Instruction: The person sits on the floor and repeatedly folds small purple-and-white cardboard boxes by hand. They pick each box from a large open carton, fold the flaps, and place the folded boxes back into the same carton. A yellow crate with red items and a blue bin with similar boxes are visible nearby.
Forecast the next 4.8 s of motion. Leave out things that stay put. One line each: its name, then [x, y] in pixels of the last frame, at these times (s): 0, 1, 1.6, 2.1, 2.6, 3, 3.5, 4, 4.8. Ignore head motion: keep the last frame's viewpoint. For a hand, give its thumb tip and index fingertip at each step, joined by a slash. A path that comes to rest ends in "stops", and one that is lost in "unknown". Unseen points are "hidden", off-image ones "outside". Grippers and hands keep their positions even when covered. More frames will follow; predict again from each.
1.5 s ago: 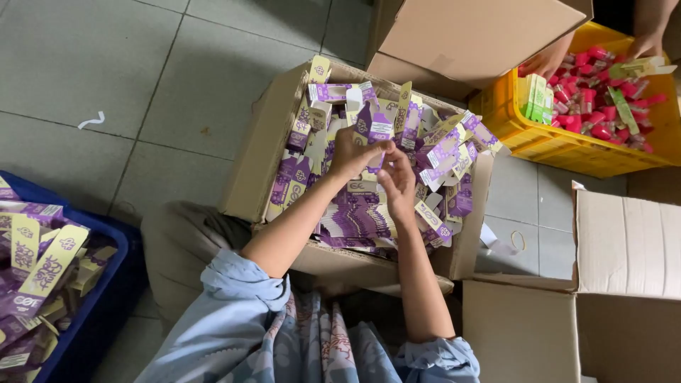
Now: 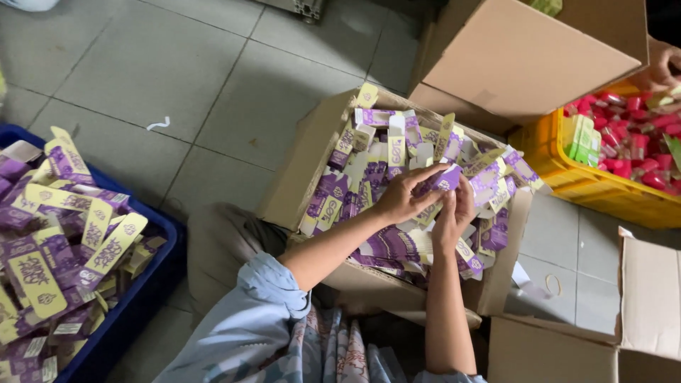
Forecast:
small purple and yellow cardboard box: [437, 184] [445, 183] [445, 188] [444, 183] [445, 185] [439, 181] [434, 178] [435, 167] [462, 173]
left hand: [442, 189]/[451, 162] [444, 195]/[448, 167] [440, 200]/[447, 174] [443, 197]/[449, 183] [440, 195]/[447, 186] [438, 192]/[443, 166] [432, 181]/[446, 170] [431, 177]/[447, 176] [441, 205]/[451, 174]
right hand: [450, 192]/[456, 173] [460, 190]/[467, 183] [452, 191]/[465, 182] [452, 191]/[452, 188] [454, 192]/[455, 193] [447, 189]/[452, 176] [445, 189]/[442, 183] [444, 181]/[448, 181] [456, 185]/[488, 174]

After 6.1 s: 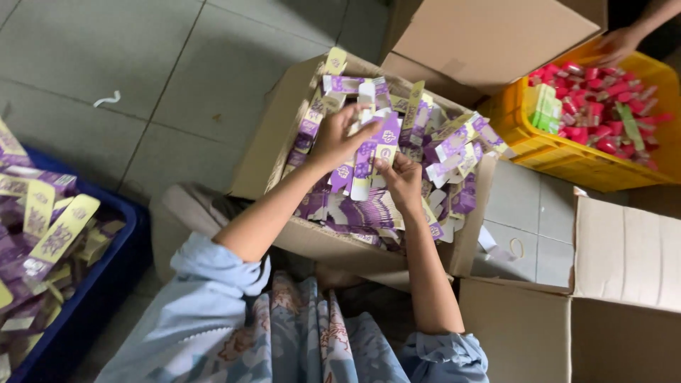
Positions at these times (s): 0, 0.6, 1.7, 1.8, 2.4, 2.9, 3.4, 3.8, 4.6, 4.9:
small purple and yellow cardboard box: [375, 149] [396, 143] [415, 153] [418, 157] [420, 160] [423, 163] [423, 170] [427, 168] [423, 152] [427, 158]
left hand: [383, 124]/[376, 109] [417, 154]/[417, 145] [410, 159]/[417, 131] [413, 167]/[414, 136] [413, 177]/[420, 146] [415, 180]/[422, 150] [415, 187]/[426, 161] [414, 184]/[421, 154] [417, 170]/[424, 130] [416, 182]/[428, 145]
right hand: [374, 162]/[378, 163] [395, 156]/[383, 171] [419, 162]/[420, 143] [416, 168]/[421, 149] [425, 172]/[436, 151] [428, 171]/[440, 153] [432, 175]/[444, 162] [435, 168]/[450, 159] [421, 161]/[437, 149] [427, 169]/[455, 142]

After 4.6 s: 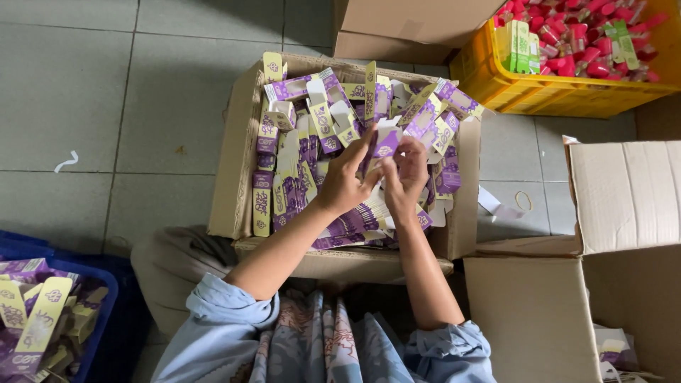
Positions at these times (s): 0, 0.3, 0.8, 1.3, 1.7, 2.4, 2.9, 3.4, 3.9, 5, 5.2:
small purple and yellow cardboard box: [384, 146] [390, 151] [391, 169] [392, 168] [391, 173] [387, 163] [385, 165] [384, 163] [387, 171] stops
left hand: [383, 165]/[378, 124] [387, 177]/[387, 138] [392, 186]/[396, 149] [391, 185]/[396, 150] [391, 189]/[398, 154] [386, 179]/[393, 164] [386, 178]/[392, 162] [386, 178]/[390, 165] [388, 183]/[394, 184] [385, 179]/[388, 175] [384, 180]/[388, 176]
right hand: [384, 155]/[398, 139] [391, 163]/[416, 128] [383, 170]/[391, 148] [387, 167]/[408, 162] [390, 170]/[406, 163] [395, 173]/[406, 160] [392, 173]/[402, 155] [399, 176]/[394, 162] [404, 182]/[404, 174] [402, 174]/[397, 170] [399, 170]/[399, 170]

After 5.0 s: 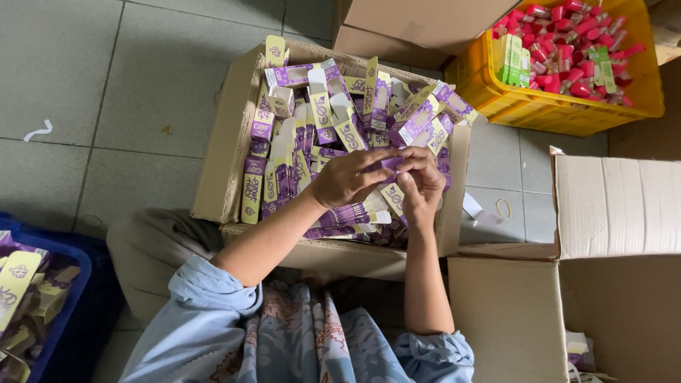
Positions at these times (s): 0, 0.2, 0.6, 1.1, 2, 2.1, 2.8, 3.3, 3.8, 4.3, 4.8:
small purple and yellow cardboard box: [389, 167] [388, 171] [386, 168] [385, 167] [382, 159] [382, 159] [380, 156] [375, 155] [385, 160] [397, 142] [387, 159]
left hand: [384, 177]/[389, 174] [383, 178]/[388, 175] [375, 171]/[388, 158] [378, 170]/[385, 169] [381, 173]/[386, 175] [381, 172]/[385, 175] [384, 172]/[387, 172] [382, 172]/[389, 167] [389, 175]/[389, 135] [391, 160]/[361, 107] [380, 155]/[382, 136]
right hand: [402, 173]/[397, 169] [400, 169]/[400, 169] [390, 181]/[393, 166] [386, 182]/[391, 169] [393, 179]/[394, 176] [392, 179]/[395, 177] [390, 180]/[391, 173] [387, 174]/[418, 143] [402, 173]/[408, 158] [426, 152]/[422, 154] [414, 162]/[410, 150]

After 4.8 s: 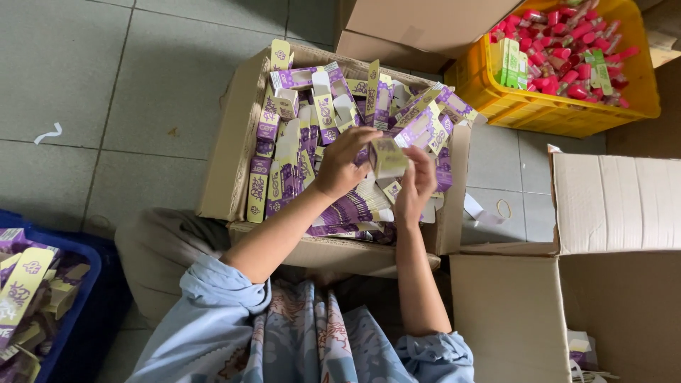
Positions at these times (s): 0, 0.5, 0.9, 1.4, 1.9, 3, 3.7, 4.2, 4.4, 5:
small purple and yellow cardboard box: [387, 157] [399, 148] [394, 158] [392, 163] [391, 165] [364, 97] stops
small purple and yellow cardboard box: hidden hidden hidden hidden hidden hidden [361, 148] [371, 142] [377, 140] [403, 158]
left hand: [380, 153]/[383, 134] [381, 165]/[380, 135] [392, 177]/[391, 151] [394, 177]/[392, 163] [392, 179]/[395, 168] [257, 137]/[259, 134] [396, 148]/[387, 142] [386, 140]/[380, 155] [393, 148]/[388, 153] [405, 175]/[400, 139]
right hand: [414, 160]/[410, 148] [408, 175]/[406, 162] [417, 152]/[420, 189] [416, 164]/[407, 183] [425, 160]/[396, 159] [317, 158]/[328, 159] [366, 175]/[366, 166] [360, 168]/[366, 178] [391, 157]/[380, 161] [397, 157]/[415, 152]

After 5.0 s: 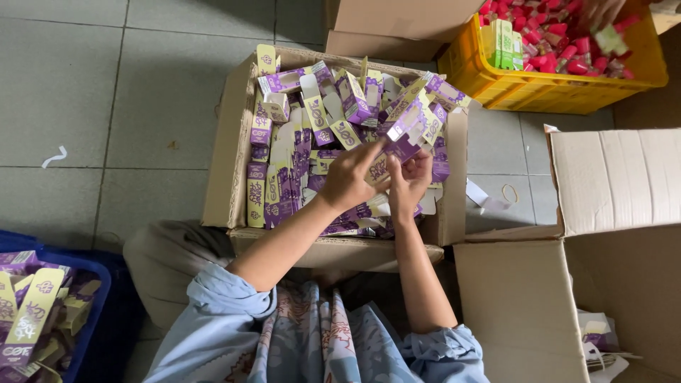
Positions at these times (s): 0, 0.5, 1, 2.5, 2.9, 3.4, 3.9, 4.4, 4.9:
small purple and yellow cardboard box: [395, 155] [392, 169] [391, 172] [384, 174] [384, 172] [381, 170] [376, 176] [371, 180] [378, 175]
left hand: [398, 173]/[389, 137] [396, 186]/[392, 161] [392, 183]/[394, 137] [387, 186]/[387, 147] [391, 185]/[387, 159] [388, 179]/[384, 166] [390, 184]/[382, 154] [389, 184]/[383, 158] [390, 181]/[384, 163]
right hand: [389, 155]/[407, 148] [388, 168]/[387, 173] [391, 171]/[408, 156] [380, 167]/[391, 159] [382, 169]/[389, 163] [393, 170]/[388, 169] [378, 187]/[381, 169] [376, 187]/[376, 182] [375, 186]/[379, 184]

